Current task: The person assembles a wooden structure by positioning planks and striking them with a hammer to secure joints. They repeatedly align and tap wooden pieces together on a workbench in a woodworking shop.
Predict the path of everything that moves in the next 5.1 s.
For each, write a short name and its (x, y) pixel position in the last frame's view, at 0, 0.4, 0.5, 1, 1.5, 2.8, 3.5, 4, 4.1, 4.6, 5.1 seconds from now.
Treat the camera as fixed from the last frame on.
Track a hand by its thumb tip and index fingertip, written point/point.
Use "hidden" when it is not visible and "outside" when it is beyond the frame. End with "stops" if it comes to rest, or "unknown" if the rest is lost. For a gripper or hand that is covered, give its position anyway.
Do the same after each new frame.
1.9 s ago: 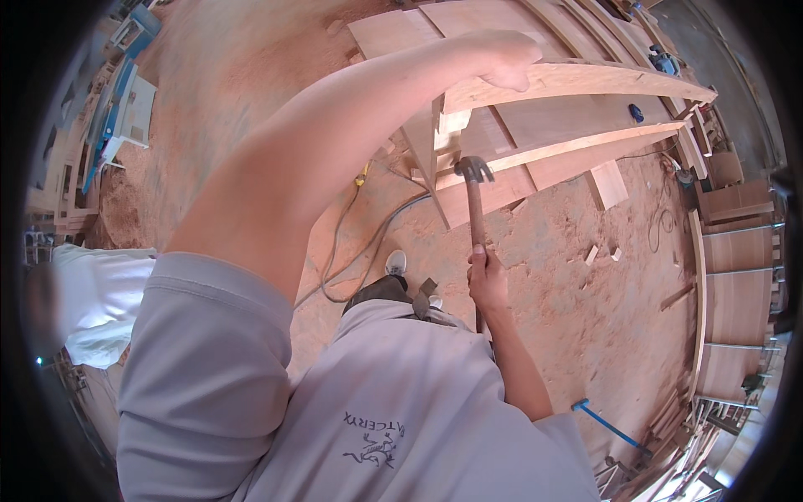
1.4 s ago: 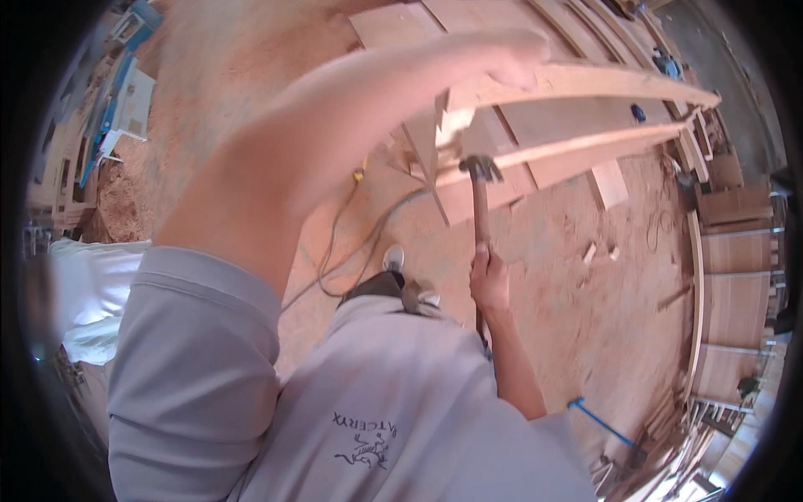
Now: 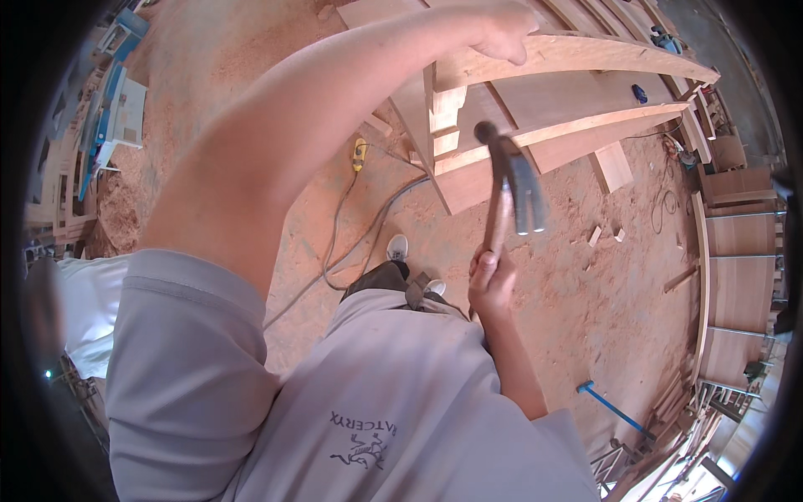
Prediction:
claw hammer with wooden handle: (501, 213) (489, 233) (485, 259) (464, 292) (462, 272) (565, 303) (688, 230) (719, 113) (716, 101) (709, 104) (731, 119)
wooden frame of two long planks with cross pieces: (577, 53) (564, 40) (557, 40) (531, 116) (524, 116) (610, 34) (651, 67) (644, 73) (638, 81) (631, 108) (636, 29)
left hand: (514, 54)/(512, 42) (499, 43)/(502, 28) (493, 34)/(497, 23) (455, 16)/(452, 10) (448, 16)/(446, 10) (482, 40)/(481, 28) (503, 61)/(513, 39) (549, 81)/(553, 36) (577, 89)/(568, 52) (611, 108)/(599, 100) outside
right hand: (479, 246)/(475, 256) (485, 258)/(477, 275) (484, 287)/(477, 302) (462, 313)/(458, 330) (460, 290)/(452, 307) (537, 306)/(540, 315) (685, 211)/(684, 219) (711, 112)/(713, 104) (707, 104)/(706, 84) (699, 100)/(693, 87) (722, 97)/(727, 104)

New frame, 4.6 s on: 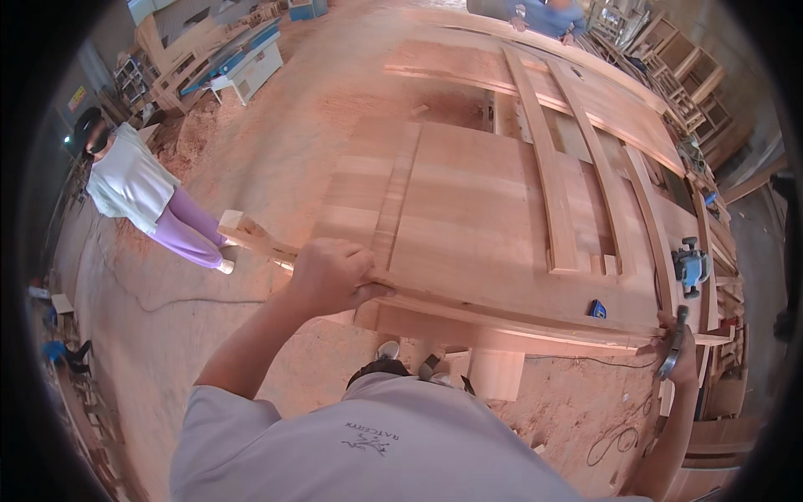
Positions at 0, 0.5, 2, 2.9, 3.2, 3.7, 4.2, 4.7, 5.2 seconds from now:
claw hammer with wooden handle: (673, 348) (673, 378) (460, 442) (434, 342) (432, 332) (416, 416) (283, 445) (285, 425) (284, 426)
wooden frame of two long planks with cross pieces: (470, 314) (454, 204) (352, 288) (366, 236) (360, 234) (347, 247) (339, 285) (327, 310) (324, 310)
left hand: (390, 293)/(358, 276) (345, 156)/(319, 132) (354, 363)/(357, 359) (354, 242)/(348, 244) (349, 232)/(340, 234) (335, 219)/(343, 200) (350, 213)/(354, 188) (350, 205)/(352, 181) (349, 202)/(352, 181)
right hand: (656, 339)/(660, 320) (671, 341)/(684, 354) (509, 387)/(511, 399) (477, 289)/(482, 297) (473, 276)/(479, 291) (465, 380)/(473, 386) (302, 444)/(311, 446) (297, 416)/(313, 424) (292, 414)/(309, 424)

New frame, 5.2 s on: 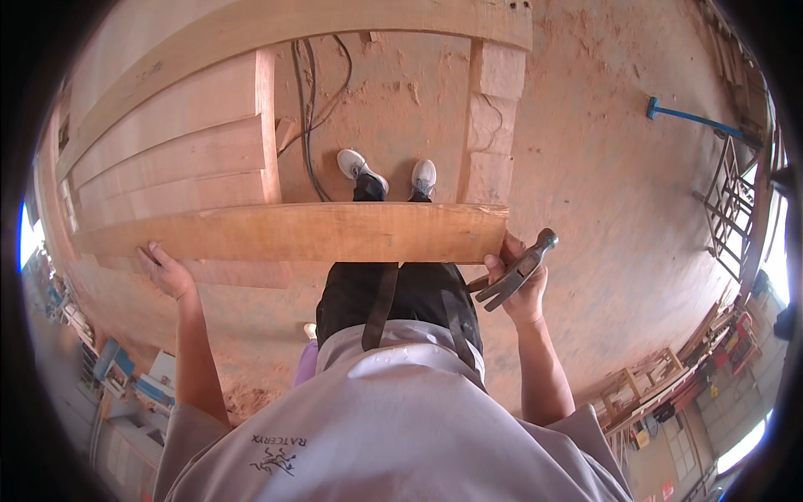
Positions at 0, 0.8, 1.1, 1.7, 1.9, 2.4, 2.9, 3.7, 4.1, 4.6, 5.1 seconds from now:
claw hammer with wooden handle: (512, 274) (514, 259) (513, 265) (503, 248) (508, 241) (477, 261) (476, 237) (481, 213) (478, 207) (541, 206) (586, 228)
wooden frame of two long planks with cross pieces: (282, 232) (222, 237) (211, 233) (187, 229) (196, 223) (209, 233) (202, 230) (183, 212) (208, 205) (197, 207) (190, 208)
left hand: (153, 243)/(140, 248) (164, 243)/(147, 249) (166, 226)/(148, 246) (161, 227)/(145, 246) (158, 223)/(144, 241) (146, 229)/(137, 242) (151, 238)/(145, 240) (155, 223)/(145, 228) (159, 218)/(151, 219) (164, 247)/(154, 240) (215, 245)/(194, 228)
right hand: (487, 261)/(502, 228) (501, 231)/(506, 211) (492, 234)/(506, 236) (479, 223)/(485, 203) (478, 222)/(489, 205) (440, 237)/(464, 236) (440, 225)/(462, 223) (444, 203)/(457, 190) (444, 206)/(463, 198) (518, 206)/(527, 207) (549, 188)/(555, 180)

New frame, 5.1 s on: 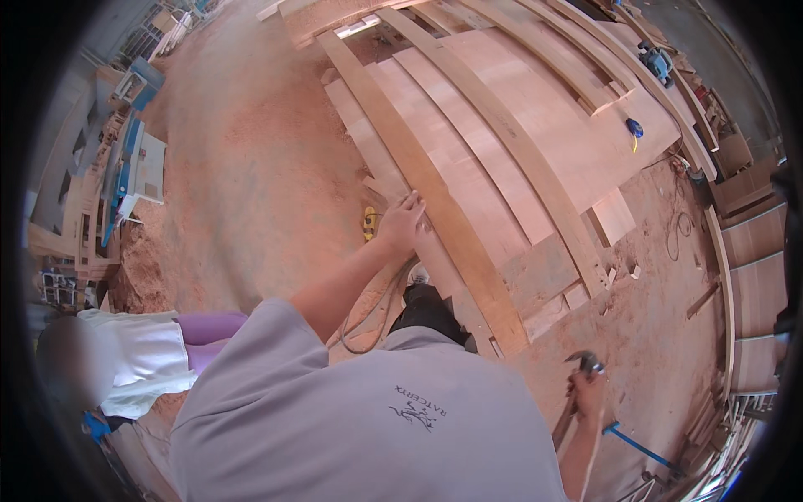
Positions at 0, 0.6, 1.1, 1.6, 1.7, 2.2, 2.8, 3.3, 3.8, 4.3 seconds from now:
claw hammer with wooden handle: (573, 399) (502, 200) (443, 126) (446, 121) (448, 120) (432, 109) (385, 98) (422, 76) (482, 82) (508, 52)
wooden frame of two long planks with cross pieces: (430, 195) (396, 137) stops
left hand: (415, 224)/(420, 203) (403, 129)/(407, 121) (424, 134)/(423, 122) (422, 136)/(423, 124) (422, 136)/(422, 123) (421, 135)/(422, 123) (421, 139)/(423, 124) (424, 145)/(435, 133) (465, 166)/(468, 167) (511, 97)/(508, 100)
right hand: (574, 372)/(576, 372) (526, 189)/(492, 189) (427, 128)/(426, 125) (438, 105)/(441, 109) (436, 108)/(441, 113) (422, 92)/(424, 99) (371, 97)/(384, 108) (465, 39)/(475, 77) (540, 39)/(544, 75) (517, 18)/(527, 40)

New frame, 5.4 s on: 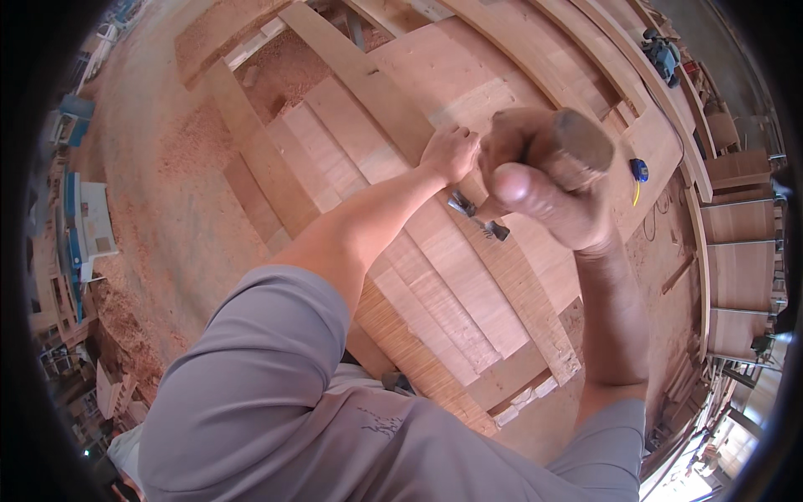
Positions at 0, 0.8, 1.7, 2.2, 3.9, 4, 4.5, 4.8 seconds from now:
claw hammer with wooden handle: (514, 188) (599, 309) (460, 493) outside (446, 322) (444, 322) (448, 406) (443, 453)
wooden frame of two long planks with cross pieces: (320, 245) (320, 245) (320, 245) (320, 245) (301, 213) (301, 212) (309, 230) (363, 283)
left hand: (475, 148)/(472, 144) (473, 152)/(475, 145) (412, 354)/(421, 349) (345, 343)/(354, 336) (268, 156)/(266, 154) (267, 155)/(265, 153) (251, 137)/(247, 139) (245, 123)/(243, 132)
right hand: (483, 191)/(515, 191) (714, 422)/(695, 418) unknown

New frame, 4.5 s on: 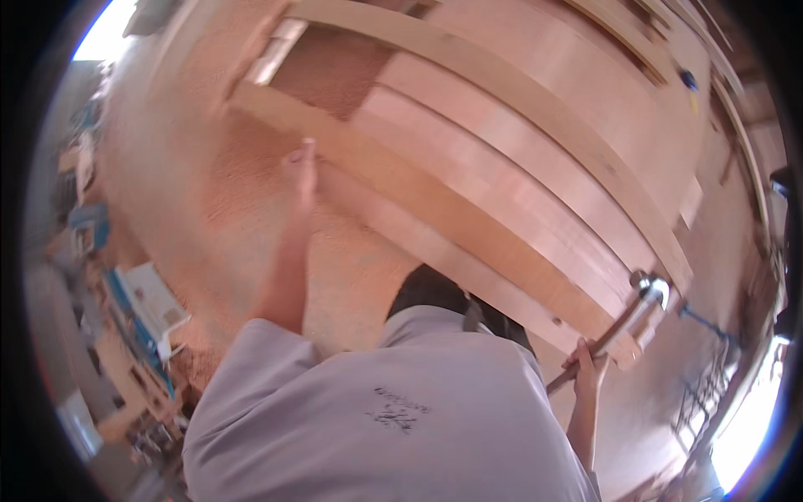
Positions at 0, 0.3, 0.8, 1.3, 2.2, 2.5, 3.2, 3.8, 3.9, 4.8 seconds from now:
claw hammer with wooden handle: (609, 336) (607, 384) (599, 358) (591, 362) (591, 362) (592, 361) (639, 412) (659, 423) (659, 423) (657, 347)
wooden frame of two long planks with cross pieces: (439, 216) (486, 249) (472, 235) (422, 211) (428, 213) (426, 214) (521, 260) stops
left hand: (317, 147)/(310, 152) (303, 136)/(305, 146) (304, 147)/(302, 151) (312, 155)/(310, 157) (310, 153)/(313, 150) (309, 155)/(310, 151) (396, 203)/(392, 200) (583, 269)/(578, 268) stops
right hand: (581, 342)/(583, 351) (600, 369)/(595, 374) (612, 344)/(606, 338) (615, 347)/(608, 343) (615, 350)/(608, 344) (615, 350)/(608, 343) (644, 408)/(645, 402) (645, 428)/(653, 410) (643, 424)/(653, 409) (645, 339)/(644, 350)

